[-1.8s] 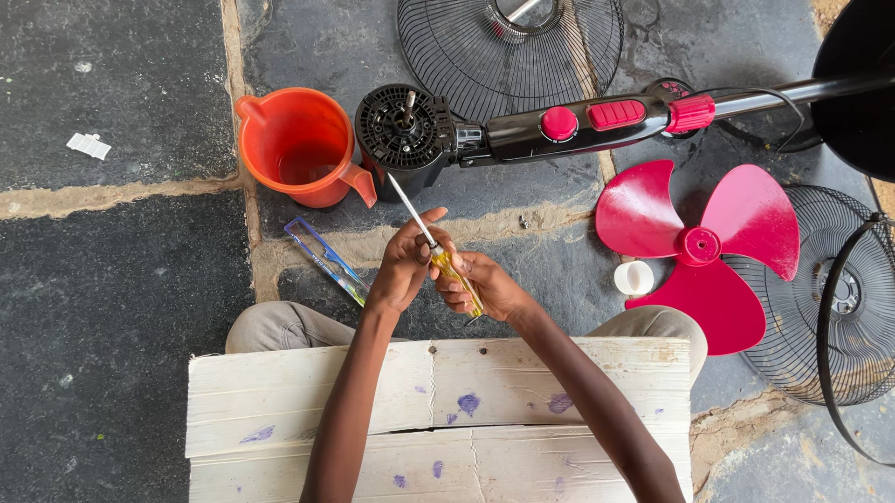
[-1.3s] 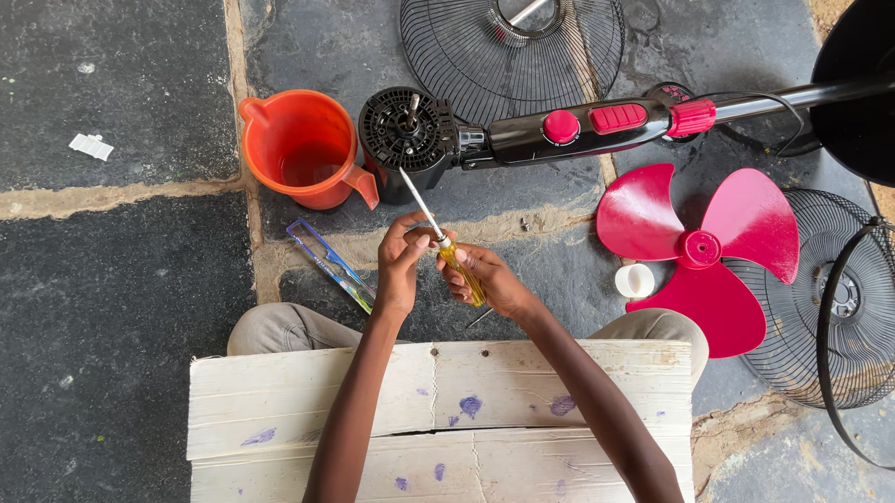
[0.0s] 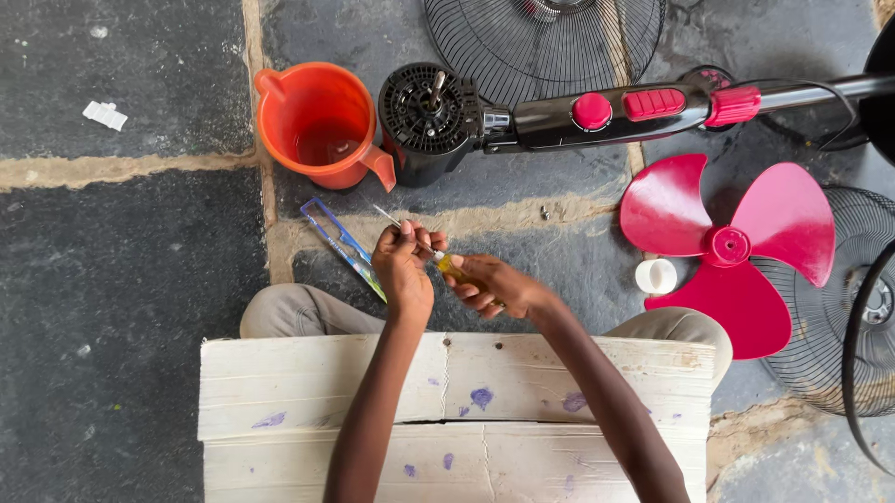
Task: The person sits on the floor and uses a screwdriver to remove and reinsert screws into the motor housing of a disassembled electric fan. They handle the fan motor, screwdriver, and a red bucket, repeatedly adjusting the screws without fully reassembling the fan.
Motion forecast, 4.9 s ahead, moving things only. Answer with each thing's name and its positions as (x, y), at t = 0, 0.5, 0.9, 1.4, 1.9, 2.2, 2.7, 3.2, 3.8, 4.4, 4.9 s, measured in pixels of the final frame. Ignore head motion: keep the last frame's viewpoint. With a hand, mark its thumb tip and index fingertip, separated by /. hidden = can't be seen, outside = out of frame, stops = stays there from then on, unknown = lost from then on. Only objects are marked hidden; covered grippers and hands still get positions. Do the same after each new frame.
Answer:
yellow-handled screwdriver: (450, 268) (415, 270) (399, 287) (406, 277) (395, 278) (387, 276) (406, 276) (438, 285) (421, 278) (408, 292) (435, 344)
dark metal screwdriver shaft: (401, 228) (370, 231) hidden hidden hidden hidden hidden (393, 230) (372, 222) (361, 233) (349, 231)
left hand: (405, 222)/(414, 230) (373, 227)/(380, 233) (349, 229)/(360, 239) (354, 220)/(369, 229) (339, 218)/(357, 228) (328, 218)/(347, 226) (345, 207)/(361, 217) (377, 216)/(399, 219) (372, 210)/(387, 229) (362, 218)/(374, 236) (343, 208)/(349, 223)
right hand: (454, 256)/(453, 286) (421, 272)/(433, 287) (404, 284)/(414, 299) (406, 288)/(423, 293) (405, 293)/(412, 277) (397, 294)/(401, 275) (417, 284)/(406, 282) (443, 267)/(438, 294) (420, 278)/(427, 297) (418, 280)/(420, 305) (433, 344)/(434, 358)

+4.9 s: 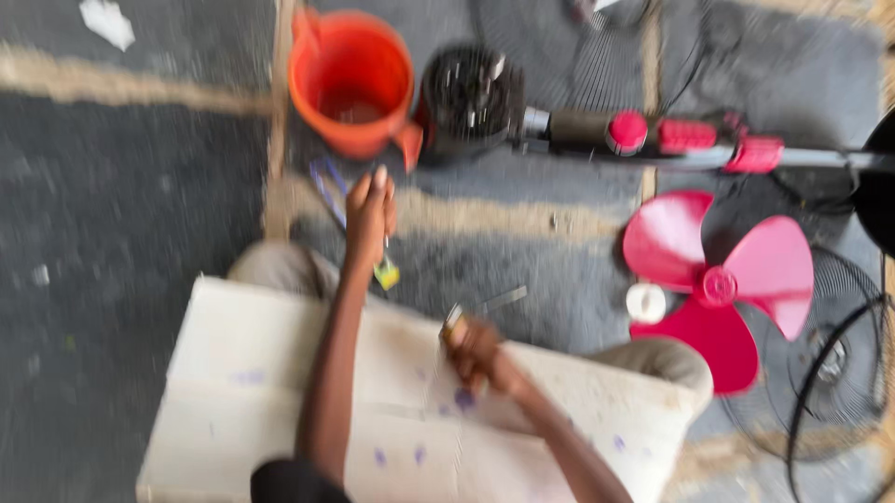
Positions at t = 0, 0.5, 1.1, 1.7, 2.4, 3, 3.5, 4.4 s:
yellow-handled screwdriver: (456, 333) (541, 273) (456, 220) (464, 234) (491, 245) (495, 250) (494, 261) (475, 267)
dark metal screwdriver shaft: (383, 210) (408, 207) (440, 204) stops
silver flat-tip screwdriver shaft: (502, 300) (502, 300) (502, 300) (511, 306) (588, 230) (581, 243) (580, 250) (525, 258)
left hand: (371, 181)/(376, 197) (470, 228)/(447, 189) (472, 222)/(470, 220) (480, 232)/(480, 226) (502, 254)/(495, 240) (493, 263)/(501, 241) (502, 271)/(500, 254) (498, 270)/(467, 282)
right hand: (455, 333)/(454, 347) (546, 256)/(535, 248) (500, 296)/(499, 288) (506, 310)/(503, 301) (598, 224)/(608, 225) (591, 237)/(600, 242) (581, 242)/(595, 247) (541, 258)/(522, 252)

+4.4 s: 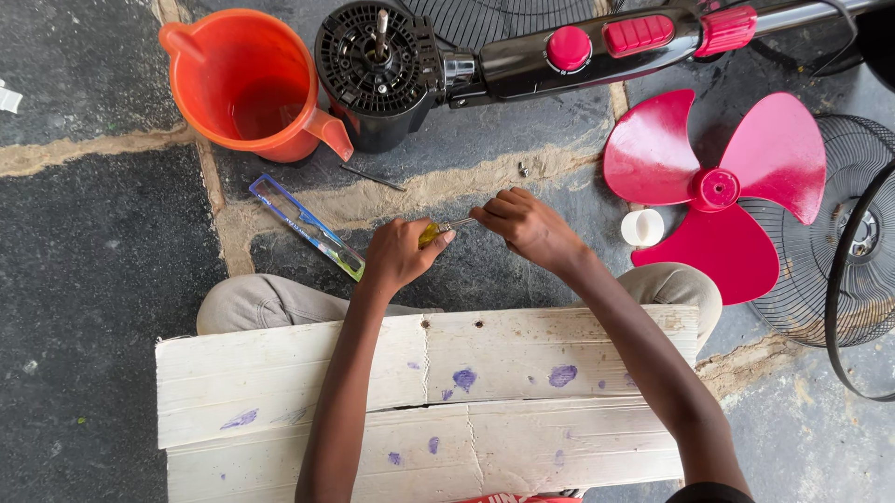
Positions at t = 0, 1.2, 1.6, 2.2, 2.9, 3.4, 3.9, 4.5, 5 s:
yellow-handled screwdriver: (428, 235) (431, 241) (431, 235) (421, 230) (426, 233) (411, 200) (430, 212) (435, 206) (432, 204)
silver flat-tip screwdriver shaft: (460, 224) (482, 236) (470, 232) (459, 224) (457, 229) (367, 132) (371, 158) (365, 172) (369, 162)
left hand: (453, 233)/(425, 251) (445, 242)/(429, 237) (438, 216)/(419, 232) (416, 209)/(410, 227) (406, 215)/(417, 212) (417, 183)/(421, 189) (405, 187)/(428, 157) (413, 187)/(401, 164) (407, 187)/(389, 158)
right hand: (496, 213)/(474, 210) (488, 206)/(485, 215) (492, 229)/(502, 243) (478, 221)/(495, 234) (469, 214)/(478, 243) (451, 227)/(450, 216) (445, 227)/(436, 236) (443, 226)/(454, 213) (442, 227)/(455, 213)

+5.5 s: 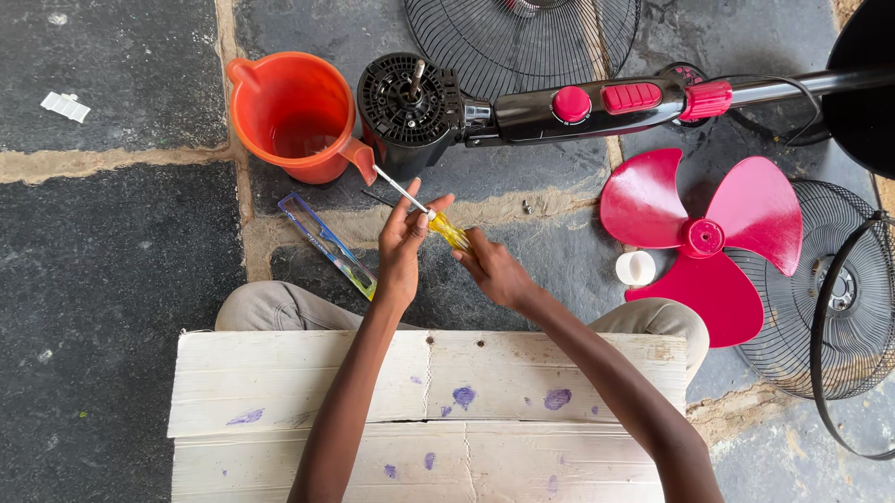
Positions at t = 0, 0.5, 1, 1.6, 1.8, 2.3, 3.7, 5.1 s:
yellow-handled screwdriver: (447, 231) (438, 248) (445, 239) (448, 235) (453, 231) (482, 271) (191, 464) (311, 346)
silver flat-tip screwdriver shaft: (400, 189) (376, 220) (393, 192) (403, 197) (412, 193) (424, 247) outside (225, 265)
left hand: (426, 213)/(416, 177) (425, 214)/(416, 186) (428, 218)/(425, 195) (429, 213)/(415, 192) (393, 272)/(343, 249) outside unknown
right hand: (456, 252)/(466, 248) (453, 263)/(464, 245) (456, 257)/(461, 266) (459, 257)/(471, 247) (464, 250)/(477, 241) (494, 290)/(495, 267) (223, 491)/(212, 480) (307, 324)/(278, 336)

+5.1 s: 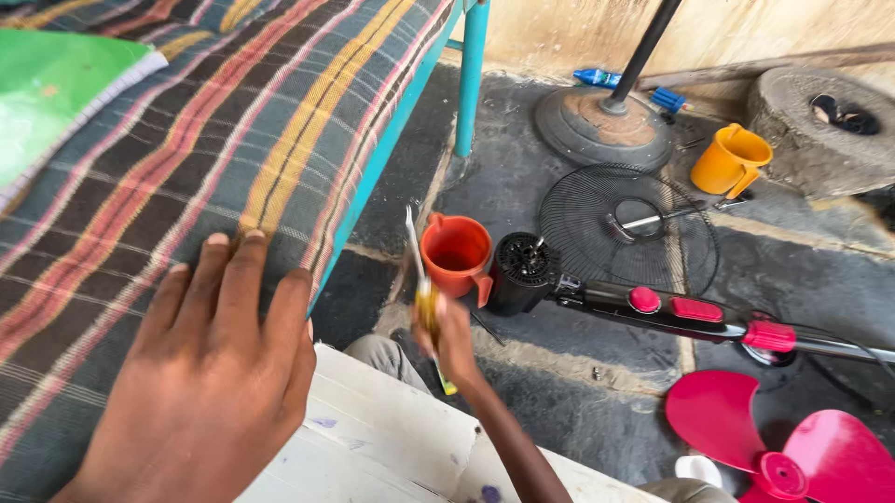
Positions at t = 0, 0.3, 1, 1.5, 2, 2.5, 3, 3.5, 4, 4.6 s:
yellow-handled screwdriver: (427, 307) (368, 276) (505, 300) (501, 360) (497, 414) (470, 408) (473, 418) (518, 375) (613, 355) (630, 216)
silver flat-tip screwdriver shaft: (414, 243) (344, 190) (516, 199) (551, 282) (583, 356) (529, 340) (478, 326) (508, 321) (547, 341) (569, 207)
left hand: (302, 311)/(281, 272) (310, 293)/(290, 259) (529, 244)/(501, 254) (549, 259)/(543, 248) (543, 383)/(543, 388) (482, 364)/(489, 376) (478, 371)/(490, 368) (510, 353)/(527, 354) (556, 373)/(562, 384) (553, 415)/(522, 423)
right hand: (434, 289)/(412, 297) (382, 299)/(391, 260) (604, 329)/(536, 300) (318, 186)/(310, 113) (436, 180)/(314, 187) (385, 222)/(405, 148) (389, 347)/(357, 309) (522, 393)/(519, 391) (616, 357)/(616, 354) (640, 213)/(650, 215)

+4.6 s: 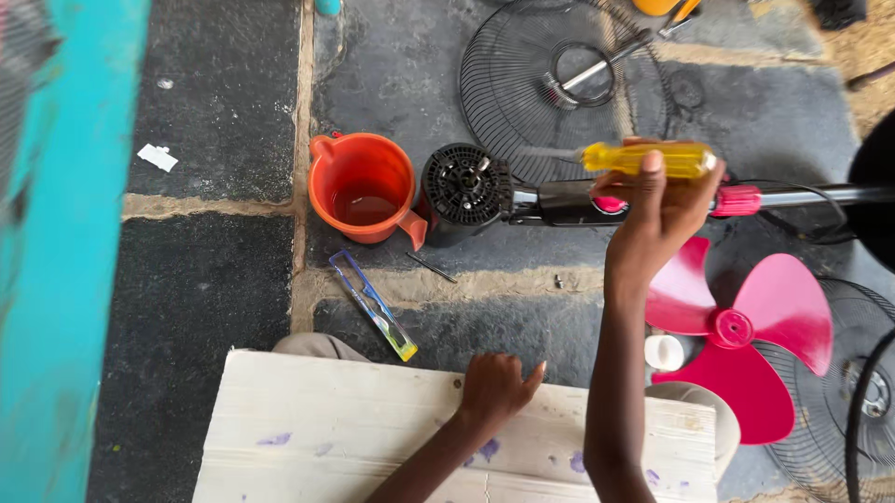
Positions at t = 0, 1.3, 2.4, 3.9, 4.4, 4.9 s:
yellow-handled screwdriver: (643, 159) (538, 193) (549, 194) (465, 135) (460, 142) (465, 125)
silver flat-tip screwdriver shaft: (550, 152) (471, 190) (476, 190) (438, 178) hidden hidden
left hand: (547, 368)/(514, 379) (428, 171)/(427, 164) (422, 160)/(423, 156) (456, 177)/(470, 164) (461, 180)/(472, 161) (457, 175)/(454, 164)
right hand: (662, 159)/(669, 153) (538, 194)/(567, 181) (548, 198)/(577, 186) (452, 134)/(447, 87) (455, 139)/(449, 92) (440, 129)/(447, 58)

